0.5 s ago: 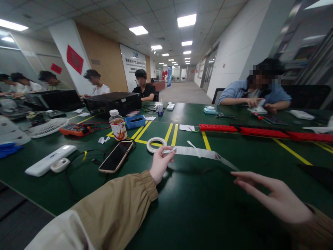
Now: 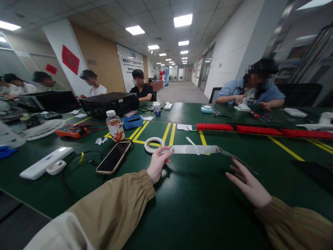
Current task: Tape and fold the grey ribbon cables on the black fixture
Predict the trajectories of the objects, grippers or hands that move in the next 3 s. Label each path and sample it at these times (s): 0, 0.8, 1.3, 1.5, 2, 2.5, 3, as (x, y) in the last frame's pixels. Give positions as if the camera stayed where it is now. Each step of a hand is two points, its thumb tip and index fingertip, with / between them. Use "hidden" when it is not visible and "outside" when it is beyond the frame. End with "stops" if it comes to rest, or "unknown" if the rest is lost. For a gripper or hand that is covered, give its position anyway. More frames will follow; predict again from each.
grey ribbon cable: (214, 149) (220, 155) (228, 162) (230, 163) (235, 167) (234, 168) (221, 167)
left hand: (173, 151)/(169, 149) (173, 152)/(173, 148) (175, 153)/(169, 143) (173, 150)/(172, 145) (182, 157)/(187, 159) (184, 160)/(185, 157) (179, 155)/(179, 153)
right hand: (226, 171)/(232, 158) (239, 165)/(237, 162) (237, 166)/(236, 166) (235, 168)/(236, 166) (236, 167)/(239, 169) (235, 169)/(235, 166) (230, 176)/(224, 166)

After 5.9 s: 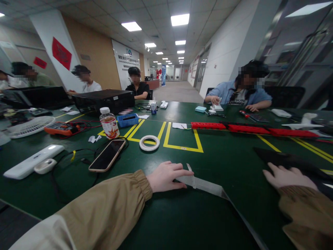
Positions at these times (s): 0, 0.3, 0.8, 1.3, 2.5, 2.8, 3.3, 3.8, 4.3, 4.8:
grey ribbon cable: (220, 191) (221, 192) (225, 197) (223, 192) (218, 186) stops
flat black fixture: (297, 170) (252, 165) (212, 166) (204, 178) stops
left hand: (186, 187)/(193, 173) (186, 186)/(193, 174) (188, 186)/(193, 173) (187, 185)/(192, 172) (188, 185)/(189, 167) (188, 186)/(189, 167) (188, 186)/(189, 166) (196, 202)/(188, 167) (196, 207)/(193, 169) (194, 201)/(194, 173)
right hand: (261, 166)/(264, 163) (232, 167)/(228, 159) (225, 192)/(204, 178) (220, 180)/(209, 184) (213, 181)/(207, 179) (213, 181)/(206, 178) (214, 181)/(208, 175) (215, 181)/(208, 175) stops

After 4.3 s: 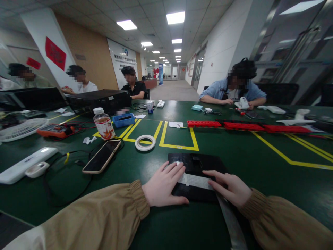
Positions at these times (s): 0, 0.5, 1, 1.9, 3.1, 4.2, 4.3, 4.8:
grey ribbon cable: (212, 185) (211, 184) (211, 183) (210, 182) (208, 180) (212, 161) (217, 155) (247, 148)
flat black fixture: (199, 176) (199, 176) (199, 176) (200, 174) (205, 174) (222, 161) (228, 159) (273, 166)
left hand: (190, 205)/(187, 167) (188, 199)/(188, 171) (188, 198)/(188, 174) (185, 192)/(191, 175) (183, 188)/(191, 176) stops
right hand: (209, 180)/(203, 173) (210, 180)/(203, 172) (208, 184)/(201, 172) (209, 182)/(202, 171) (198, 210)/(187, 196) (201, 174)/(195, 164) (207, 167)/(203, 159) (227, 151)/(232, 148)

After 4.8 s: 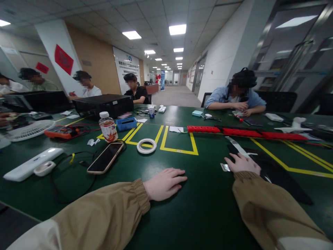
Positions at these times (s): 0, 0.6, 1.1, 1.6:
grey ribbon cable: (243, 153) (251, 164) stops
left hand: (181, 188)/(189, 179) (179, 186)/(189, 170) (176, 185)/(187, 173) (177, 185)/(186, 174)
right hand: (225, 156)/(230, 154) (213, 164)/(208, 161) (185, 187)/(176, 180) (186, 187)/(176, 179)

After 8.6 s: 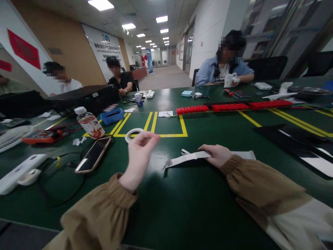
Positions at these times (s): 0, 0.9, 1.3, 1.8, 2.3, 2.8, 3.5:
grey ribbon cable: (207, 154) (209, 153) (204, 150) (195, 138) (210, 141) (210, 141) (202, 144)
left hand: (153, 135)/(154, 134) (168, 150)/(174, 150) (158, 143)/(164, 145) (153, 142)/(159, 140) (157, 142)/(163, 143) (163, 145)/(166, 145) (160, 143)/(161, 144)
right hand: (206, 155)/(198, 151) (205, 155)/(198, 147) (197, 164)/(192, 161) (197, 153)/(197, 145) (216, 137)/(214, 136) (212, 139)/(210, 142) (206, 144)/(204, 144)

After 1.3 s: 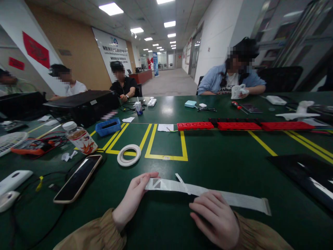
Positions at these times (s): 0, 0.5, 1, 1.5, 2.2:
grey ribbon cable: (206, 193) (195, 170) (214, 180) (213, 180) (203, 184)
left hand: (150, 173)/(158, 173) (146, 170)/(153, 168) (149, 172)/(157, 172) (155, 179)/(161, 175) (152, 176)/(154, 174)
right hand: (195, 211)/(189, 207) (197, 191)/(197, 175) (221, 177)/(218, 170) (216, 177)/(213, 177) (208, 184)/(206, 180)

